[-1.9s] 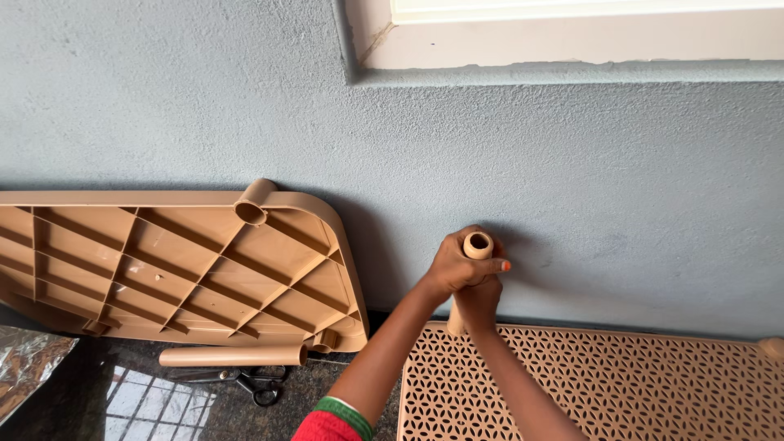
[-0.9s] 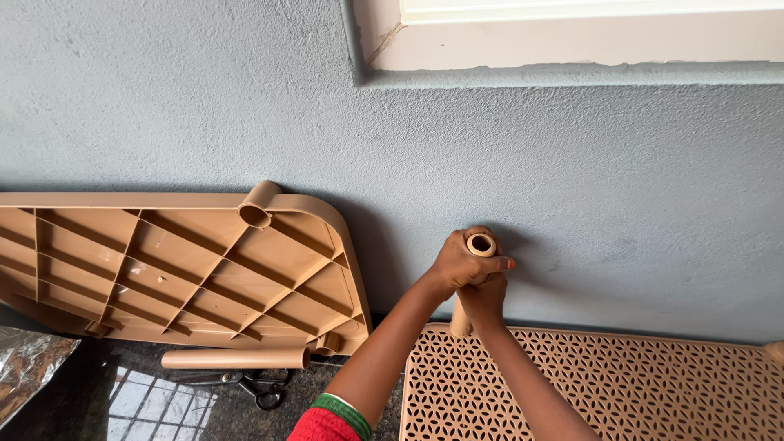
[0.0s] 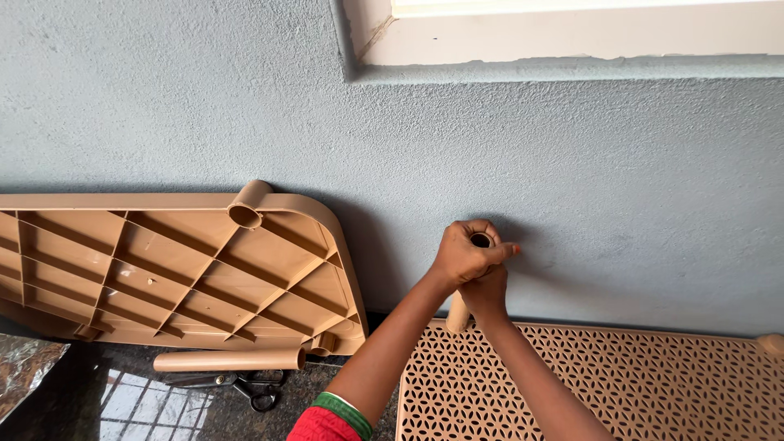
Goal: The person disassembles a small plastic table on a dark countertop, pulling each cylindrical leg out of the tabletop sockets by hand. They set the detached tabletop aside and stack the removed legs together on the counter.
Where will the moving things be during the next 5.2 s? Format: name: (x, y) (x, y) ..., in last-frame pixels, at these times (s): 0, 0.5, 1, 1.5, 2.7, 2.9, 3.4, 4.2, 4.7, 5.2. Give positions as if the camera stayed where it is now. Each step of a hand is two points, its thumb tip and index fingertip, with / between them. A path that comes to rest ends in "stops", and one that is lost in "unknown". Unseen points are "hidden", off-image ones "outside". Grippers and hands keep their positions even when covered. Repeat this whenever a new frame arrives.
tan plastic table leg: (469, 282) (469, 282) (468, 282) (465, 280) (472, 286) (469, 285) (453, 275) (417, 268) (404, 276) (350, 284)
left hand: (514, 250)/(498, 252) (512, 245)/(498, 244) (506, 254)/(493, 252) (503, 259)/(492, 238) (507, 278)/(496, 265) (506, 260)/(492, 252) (486, 246)/(463, 232) (398, 267)/(408, 240) (374, 287)/(389, 252) (309, 305)/(322, 261)
right hand: (451, 264)/(462, 250) (453, 257)/(467, 236) (452, 262)/(469, 245) (450, 267)/(468, 248) (458, 271)/(476, 253) (447, 273)/(462, 257) (429, 276)/(433, 261) (426, 288)/(432, 252) (422, 291)/(414, 258) (405, 284)/(379, 254)

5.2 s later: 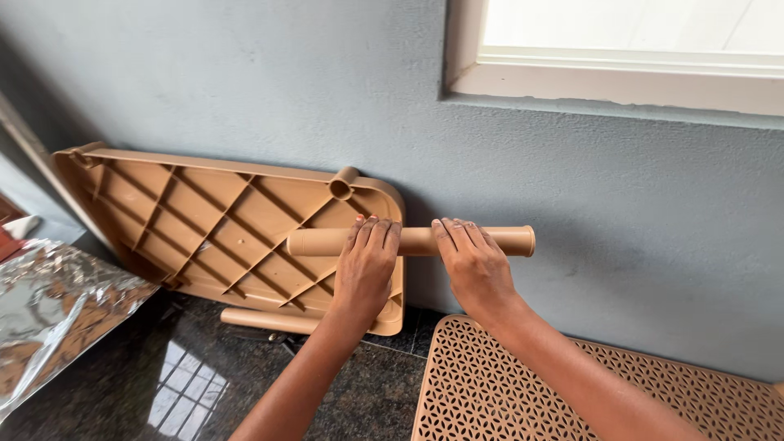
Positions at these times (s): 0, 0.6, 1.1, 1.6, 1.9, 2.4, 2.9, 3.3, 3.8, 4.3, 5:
tan plastic table leg: (413, 241) (348, 242) (300, 246) (285, 262) (287, 271) (298, 289) (307, 298) (310, 300) (308, 303) (287, 309) (287, 309)
left hand: (380, 254)/(395, 221) (321, 256)/(326, 221) (276, 257)/(278, 223) (267, 275)/(268, 242) (268, 281)/(270, 253) (281, 300)/(287, 270) (294, 312)/(293, 285) (296, 321)/(297, 290) (305, 319)/(298, 293) (303, 302)/(295, 278) (330, 288)/(320, 256)
right hand: (454, 248)/(439, 221) (390, 248)/(374, 220) (343, 251)/(326, 227) (322, 269)/(309, 247) (323, 276)/(311, 258) (325, 294)/(316, 277) (330, 312)/(322, 286) (331, 306)/(325, 293) (329, 310)/(320, 297) (327, 302)/(314, 284) (360, 284)/(349, 254)

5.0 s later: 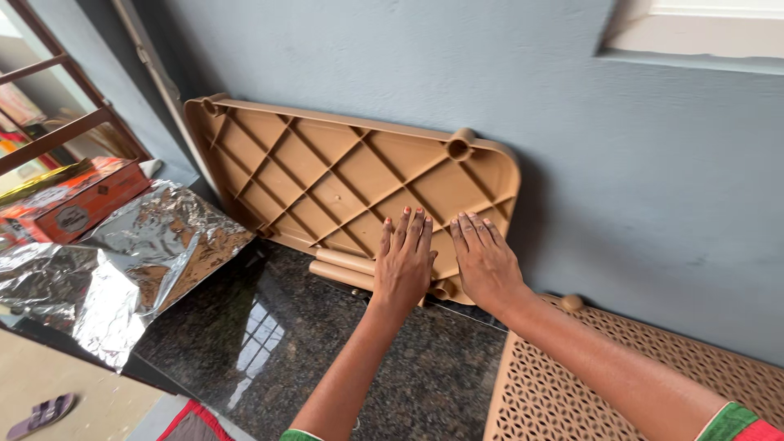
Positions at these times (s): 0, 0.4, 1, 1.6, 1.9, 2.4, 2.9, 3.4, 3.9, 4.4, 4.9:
left hand: (434, 253)/(426, 219) (495, 261)/(490, 219) (640, 339)/(638, 273) outside/(741, 438) outside outside outside outside outside outside outside
right hand: (465, 252)/(457, 220) (536, 263)/(532, 221) (665, 350)/(673, 286) outside outside outside outside outside outside outside outside

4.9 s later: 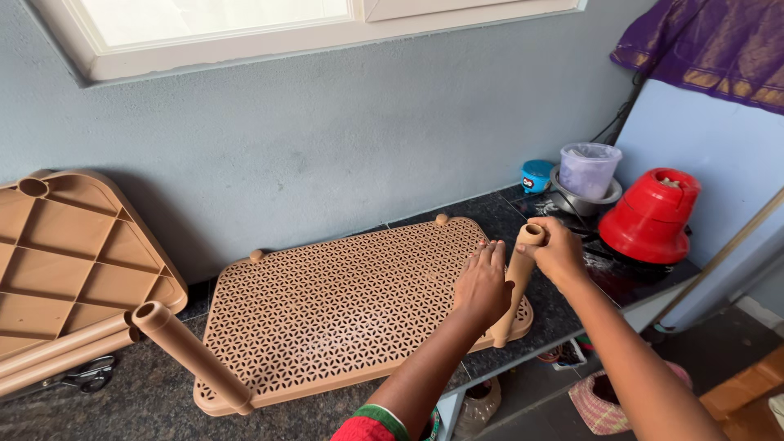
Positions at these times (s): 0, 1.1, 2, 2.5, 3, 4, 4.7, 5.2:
tan plastic table leg: (516, 283) (471, 420) outside outside outside (227, 431) (220, 358) (201, 331)
tan perforated plastic tabletop: (361, 306) (341, 372) (475, 423) (504, 418) (462, 389) (386, 390) (392, 350) (384, 342)
left hand: (508, 285)/(498, 242) (502, 323)/(475, 327) (666, 385)/(650, 369) (580, 385)/(576, 366) (434, 315)/(411, 309) (320, 335)/(310, 319) (275, 294)/(257, 278) (223, 290)/(206, 248)
right hand: (519, 247)/(531, 223) (449, 393)/(454, 366) outside/(575, 403) (493, 437)/(505, 389) (386, 385)/(411, 356) (251, 390)/(276, 344) (241, 342)/(266, 312) (226, 320)/(247, 286)

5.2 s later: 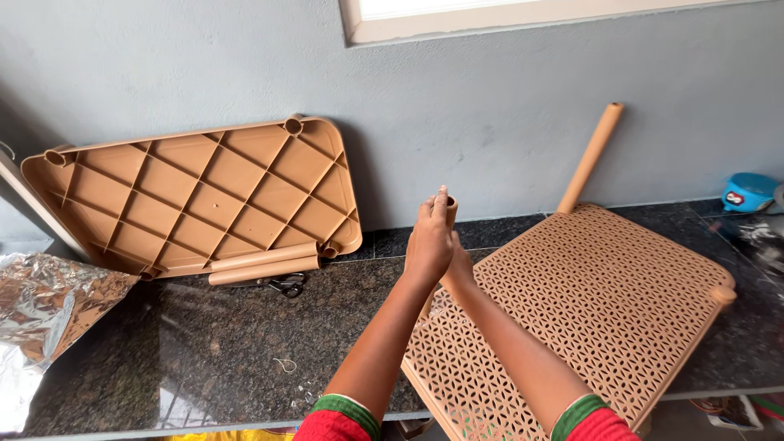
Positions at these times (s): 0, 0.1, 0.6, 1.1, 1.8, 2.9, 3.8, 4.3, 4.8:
tan plastic table leg: (436, 257) (436, 253) (434, 231) (438, 201) (439, 182) (436, 177) (439, 184) (437, 193) (434, 192)
tan perforated plastic tabletop: (570, 318) (572, 317) (578, 301) (571, 261) (544, 243) (526, 231) (521, 223) (518, 223) (514, 219)
left hand: (446, 228)/(441, 187) (445, 229)/(443, 186) (439, 213)/(440, 173) (445, 180)/(440, 155) (438, 168)/(435, 139) (429, 157)/(434, 136) (442, 154)/(436, 143) (454, 168)/(448, 149) (453, 171)/(448, 169)
right hand: (423, 256)/(441, 232) (423, 249)/(440, 228) (430, 219)/(441, 215) (436, 191)/(441, 196) (433, 179)/(441, 174) (430, 156)/(437, 157) (429, 171)/(430, 165) (428, 178)/(435, 171) (424, 179)/(432, 176)

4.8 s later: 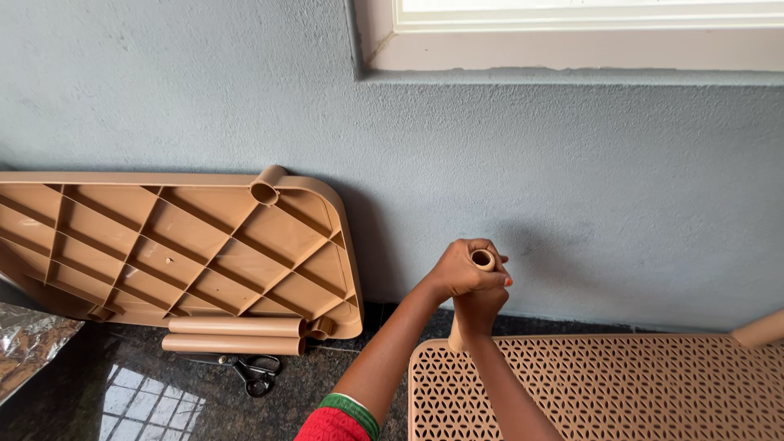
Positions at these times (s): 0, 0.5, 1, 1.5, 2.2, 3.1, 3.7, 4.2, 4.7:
tan plastic table leg: (470, 300) (474, 303) (474, 304) (467, 305) (464, 296) (464, 284) (461, 283) (464, 290) (464, 292)
tan perforated plastic tabletop: (600, 396) (610, 406) (608, 407) (599, 405) (583, 399) (579, 379) (577, 383) (581, 392) (583, 391)
left hand: (507, 282)/(500, 274) (514, 270)/(502, 263) (513, 262)/(500, 261) (507, 261)/(493, 251) (495, 256)/(489, 243) (491, 234)/(481, 222) (431, 268)/(442, 261) (462, 348)/(451, 324) (449, 365)/(445, 341)
right hand: (459, 268)/(472, 264) (460, 269)/(472, 257) (459, 279)/(475, 262) (451, 278)/(462, 269) (447, 268)/(456, 260) (446, 260)/(456, 254) (444, 262)/(456, 258) (445, 262)/(461, 259) (442, 272)/(452, 273)

